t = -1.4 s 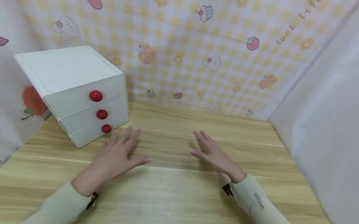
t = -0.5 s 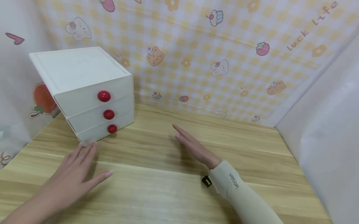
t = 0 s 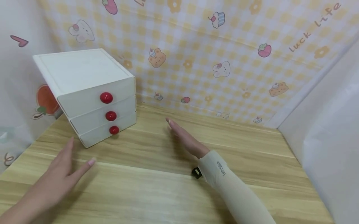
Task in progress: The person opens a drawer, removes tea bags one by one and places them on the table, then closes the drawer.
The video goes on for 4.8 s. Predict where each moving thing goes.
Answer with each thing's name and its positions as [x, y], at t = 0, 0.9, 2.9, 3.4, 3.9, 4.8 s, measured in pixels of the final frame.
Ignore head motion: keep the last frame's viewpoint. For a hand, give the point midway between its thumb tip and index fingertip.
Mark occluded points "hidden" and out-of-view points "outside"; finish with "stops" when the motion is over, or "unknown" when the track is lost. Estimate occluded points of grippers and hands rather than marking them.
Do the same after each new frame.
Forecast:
white three-drawer cabinet with red knobs: [93, 95] [93, 95] [95, 98] [103, 101] [120, 105] [155, 112]
white drawer with a red knob: [100, 97] [100, 97] [101, 100] [107, 105] [124, 111] [158, 119]
left hand: [78, 149] [68, 124] unknown
right hand: [166, 119] [143, 108] [135, 96] [141, 102] [155, 108] [185, 120]

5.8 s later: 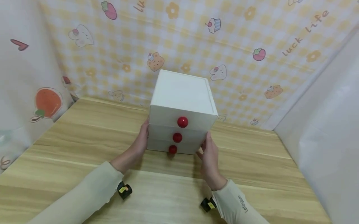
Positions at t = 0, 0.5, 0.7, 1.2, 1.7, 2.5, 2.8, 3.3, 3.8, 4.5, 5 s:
white three-drawer cabinet with red knobs: [181, 112] [185, 109] [186, 109] [191, 108] [191, 107] [189, 104] stops
white drawer with a red knob: [182, 119] [187, 117] [188, 116] [192, 114] stops
left hand: [145, 115] [151, 113] [152, 114] [154, 113] [154, 113] [151, 123] [161, 132] [178, 137] [190, 124] [195, 117] [193, 117]
right hand: [205, 129] [207, 129] [208, 128] [210, 126] [210, 125] [219, 103] [219, 88] [206, 80] [202, 77] stops

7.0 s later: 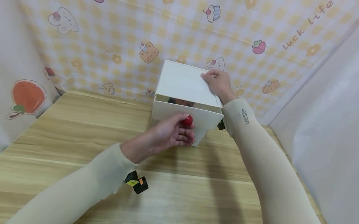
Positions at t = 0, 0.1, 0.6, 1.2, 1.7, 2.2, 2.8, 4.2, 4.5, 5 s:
white drawer with a red knob: [187, 113] [187, 114] [187, 118] [187, 126] [187, 131] [186, 134] stops
left hand: [190, 121] [190, 123] [190, 131] [190, 148] [191, 160] [191, 166] [189, 171] unknown
right hand: [201, 75] [204, 75] [208, 71] stops

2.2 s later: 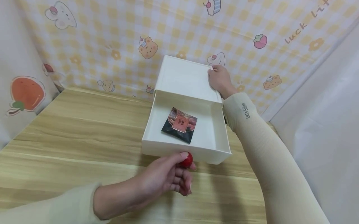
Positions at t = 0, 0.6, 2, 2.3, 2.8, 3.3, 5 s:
black and red tea bag packet: [179, 125] [179, 125] [179, 125] [179, 125] [179, 125] [185, 134] hidden

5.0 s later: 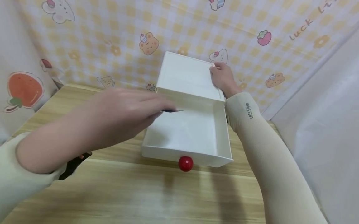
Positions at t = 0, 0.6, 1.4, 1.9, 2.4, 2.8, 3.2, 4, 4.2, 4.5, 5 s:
black and red tea bag packet: hidden [129, 98] [98, 112] [90, 121] [83, 125] [80, 126] [77, 128] [83, 126] stops

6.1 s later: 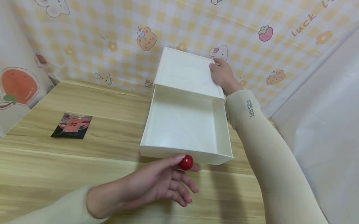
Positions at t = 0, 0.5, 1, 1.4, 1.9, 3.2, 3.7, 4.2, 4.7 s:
white drawer with a red knob: [187, 128] [187, 128] [186, 126] [187, 121] [187, 116] [188, 103] [188, 102] stops
left hand: [190, 166] [192, 164] [189, 156] [188, 145] [188, 132] [190, 109] [190, 106] [190, 103] [190, 103]

